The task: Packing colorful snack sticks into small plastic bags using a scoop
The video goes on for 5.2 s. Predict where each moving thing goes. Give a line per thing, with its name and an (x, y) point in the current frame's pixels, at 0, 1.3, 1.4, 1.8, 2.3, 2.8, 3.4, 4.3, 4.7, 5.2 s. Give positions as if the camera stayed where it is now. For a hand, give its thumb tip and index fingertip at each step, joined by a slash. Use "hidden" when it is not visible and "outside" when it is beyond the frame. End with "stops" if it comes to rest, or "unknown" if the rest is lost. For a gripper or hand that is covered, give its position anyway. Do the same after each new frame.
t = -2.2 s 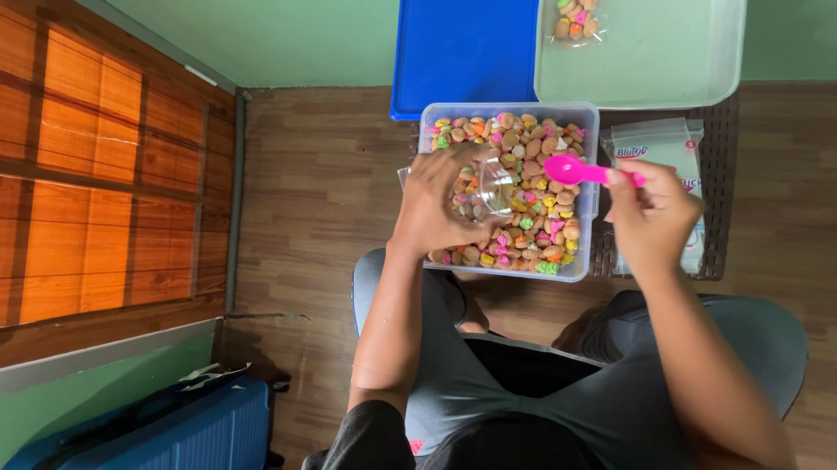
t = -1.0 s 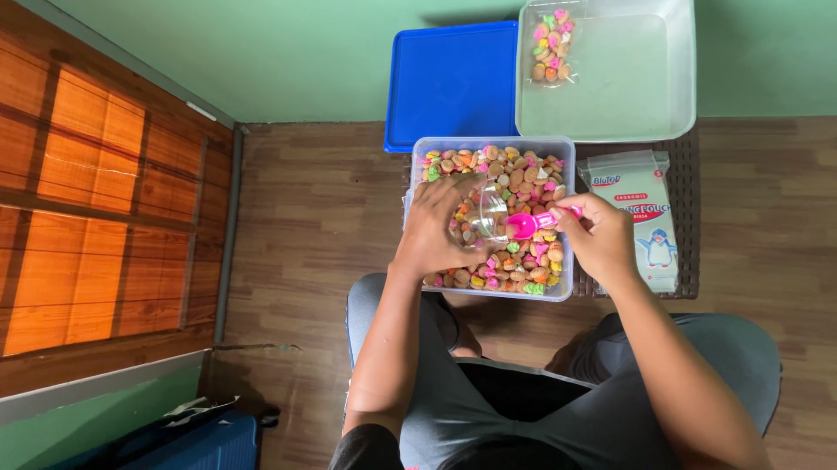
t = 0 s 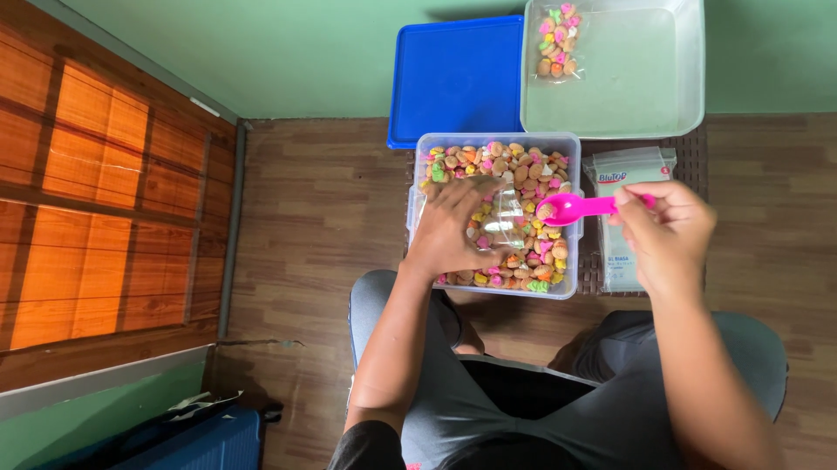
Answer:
pink plastic scoop: (588, 206) (603, 203) (615, 195) (610, 188) (603, 188) (578, 194) (576, 193) (562, 204) (539, 219) (527, 228)
clear plastic zip pouch: (492, 217) (495, 226) (467, 226) (454, 213) (434, 212) (428, 211) (428, 207) (434, 200) (463, 206) (473, 206)
left hand: (501, 252)/(502, 182) (513, 263)/(519, 190) (476, 232)/(494, 175) (467, 202)/(483, 158) (389, 191)/(458, 155) (387, 190)/(442, 147) (394, 192)/(449, 152) (456, 229)/(432, 152) (486, 239)/(467, 167) (493, 241)/(474, 171)
right hand: (621, 201)/(629, 193) (641, 194)/(655, 186) (663, 184)/(675, 185) (650, 178)/(662, 174) (639, 178)/(651, 176) (610, 185)/(610, 172) (604, 185)/(606, 176) (589, 192)/(587, 189) (558, 208)/(557, 202) (546, 219)/(543, 214)

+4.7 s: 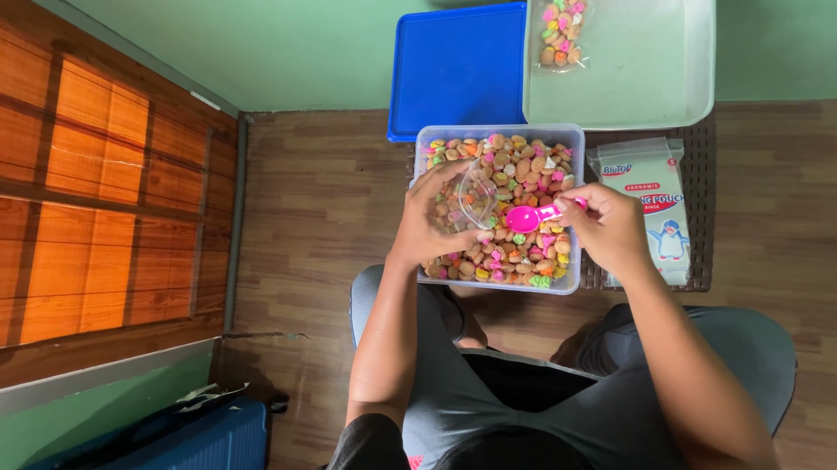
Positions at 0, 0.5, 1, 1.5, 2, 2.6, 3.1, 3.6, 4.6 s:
pink plastic scoop: (543, 214) (531, 223) (528, 226) (586, 199) (560, 217) (528, 232) (529, 233) (519, 232) (597, 181)
clear plastic zip pouch: (466, 202) (476, 203) (478, 200) (492, 210) (511, 219) (504, 230) (505, 231) (504, 232) (418, 197)
left hand: (489, 236)/(470, 163) (496, 238)/(477, 166) (498, 236)/(477, 165) (511, 240)/(499, 176) (526, 250)/(518, 181) (534, 266)/(514, 186) (535, 263)/(517, 193) (538, 264)/(520, 196) (363, 192)/(433, 141)
right hand: (562, 203)/(562, 197) (550, 215)/(547, 209) (548, 213)/(543, 210) (625, 186)/(627, 179) (589, 214)/(592, 206) (559, 253)/(558, 243) (558, 257)/(551, 244) (543, 247)/(537, 241) (634, 181)/(642, 174)

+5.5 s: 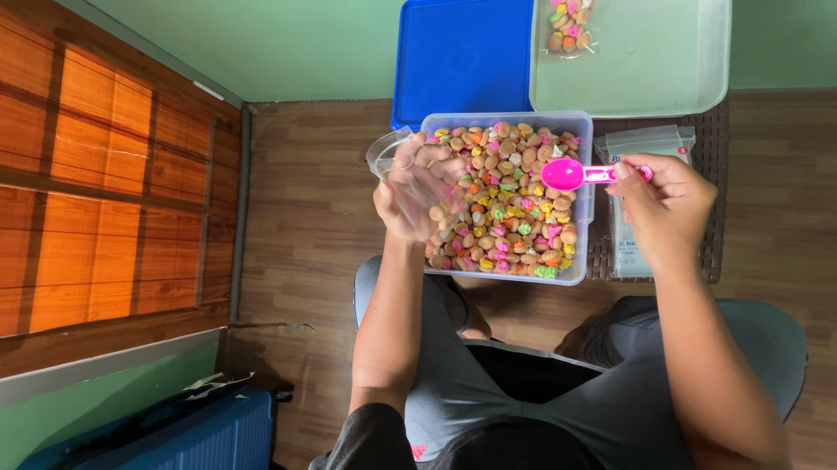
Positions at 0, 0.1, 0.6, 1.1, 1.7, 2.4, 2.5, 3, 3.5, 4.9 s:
pink plastic scoop: (590, 174) (588, 174) (573, 184) (570, 185) (554, 195) (555, 203) (555, 204) (549, 205) (556, 206) (609, 184)
clear plastic zip pouch: (416, 185) (417, 183) (438, 178) (427, 182) (453, 179) (466, 182) (469, 182) (478, 190) (497, 193) (516, 211)
left hand: (384, 185)/(419, 137) (384, 193)/(427, 128) (452, 203)/(449, 131) (386, 182)/(439, 120) (463, 204)/(468, 132) (482, 215)/(476, 141) (489, 219)/(481, 143) (496, 225)/(488, 146) (510, 234)/(498, 158) (521, 252)/(525, 173)
right hand: (621, 174)/(625, 163) (618, 174)/(624, 163) (596, 181)/(599, 171) (594, 180)/(591, 172) (575, 197)/(569, 192) (578, 199)/(569, 197) (576, 199)/(567, 197) (573, 195)/(562, 194) (587, 188)/(576, 191) (670, 174)/(663, 167)

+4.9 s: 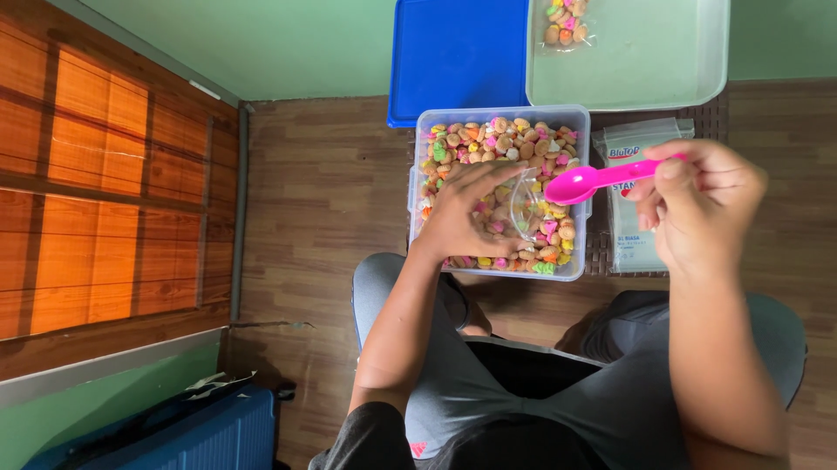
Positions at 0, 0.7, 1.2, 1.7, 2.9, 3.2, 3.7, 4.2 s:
pink plastic scoop: (604, 178) (607, 170) (566, 185) (544, 195) (531, 203) (528, 206) (529, 215) (584, 183)
clear plastic zip pouch: (513, 206) (443, 186) (424, 178) (445, 172) (493, 181) (497, 184) (501, 182) (497, 190)
left hand: (518, 248)/(521, 168) (414, 189)/(463, 132) (387, 184)/(433, 120) (457, 198)/(455, 124) (513, 222)/(495, 149) (514, 220)/(499, 151) (518, 222)/(500, 150) (516, 227)/(497, 159)
right hand: (665, 166)/(659, 160) (668, 160)/(661, 155) (596, 179)/(587, 163) (567, 185)/(561, 179) (554, 192)/(544, 190) (550, 196)/(542, 192) (554, 199)/(546, 199) (634, 169)/(627, 170)

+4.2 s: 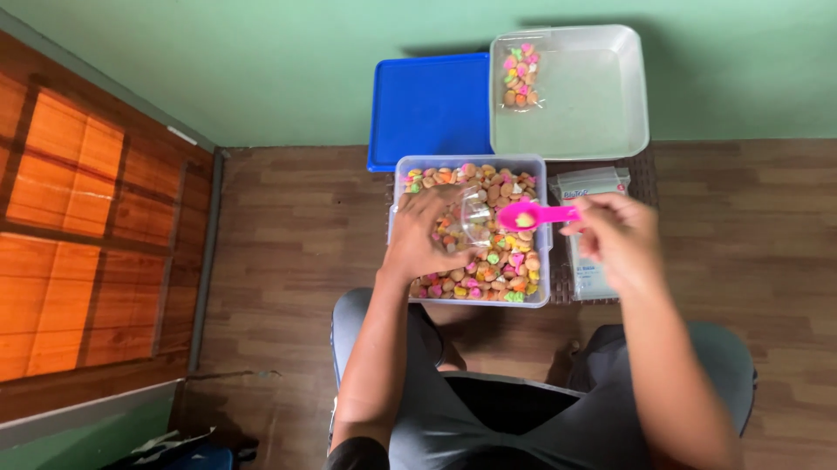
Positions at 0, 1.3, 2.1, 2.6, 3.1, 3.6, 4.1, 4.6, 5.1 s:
pink plastic scoop: (543, 214) (526, 243) (515, 237) (513, 246) (510, 242) (509, 247) (513, 248) (512, 246) (547, 224)
clear plastic zip pouch: (466, 221) (472, 238) (458, 222) (468, 221) (473, 221) (378, 212) (388, 224) (387, 218) (443, 218)
left hand: (484, 254)/(465, 193) (503, 271)/(481, 201) (481, 255)/(457, 187) (482, 253)/(463, 189) (487, 253)/(471, 193) (324, 208)/(388, 156) (325, 202)/(381, 159) (333, 226)/(404, 164) (465, 250)/(459, 180)
right hand: (584, 202)/(579, 203) (555, 242)/(553, 233) (536, 235)/(532, 230) (533, 244)/(526, 239) (526, 238)/(517, 235) (527, 234)/(522, 231) (535, 233)/(527, 233) (538, 225)/(531, 227) (585, 210)/(585, 206)

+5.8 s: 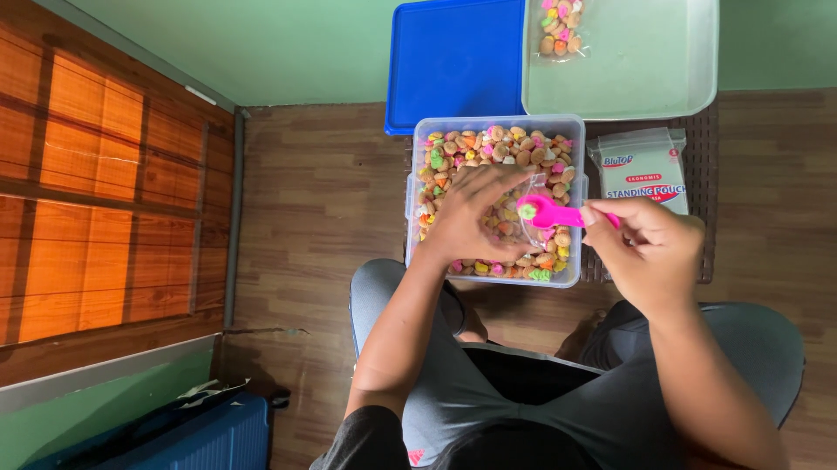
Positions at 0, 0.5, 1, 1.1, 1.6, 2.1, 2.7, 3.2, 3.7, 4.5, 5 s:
pink plastic scoop: (562, 214) (549, 223) (540, 220) (536, 220) (535, 219) (582, 185) (545, 197) (549, 195) (538, 208) (533, 209) (565, 193)
clear plastic zip pouch: (518, 213) (517, 215) (518, 217) (517, 219) (519, 215) (476, 192) (421, 182) (432, 184) (442, 191) (448, 191) (464, 188)
left hand: (533, 247)/(532, 171) (541, 239)/(528, 173) (543, 250)/(533, 175) (544, 254)/(532, 178) (539, 248)/(530, 176) (506, 222)/(475, 147) (384, 180)/(438, 124) (402, 169)/(451, 125) (435, 191)/(457, 126) (448, 199)/(462, 130) (493, 217)/(467, 139)
right hand: (588, 217)/(592, 206) (575, 234)/(575, 224) (567, 230)/(565, 221) (561, 227)/(557, 219) (559, 215)/(556, 208) (615, 183)/(615, 170) (567, 190)/(560, 187) (571, 188)/(565, 183) (557, 201)/(550, 198) (559, 197)/(553, 197) (605, 182)/(607, 177)

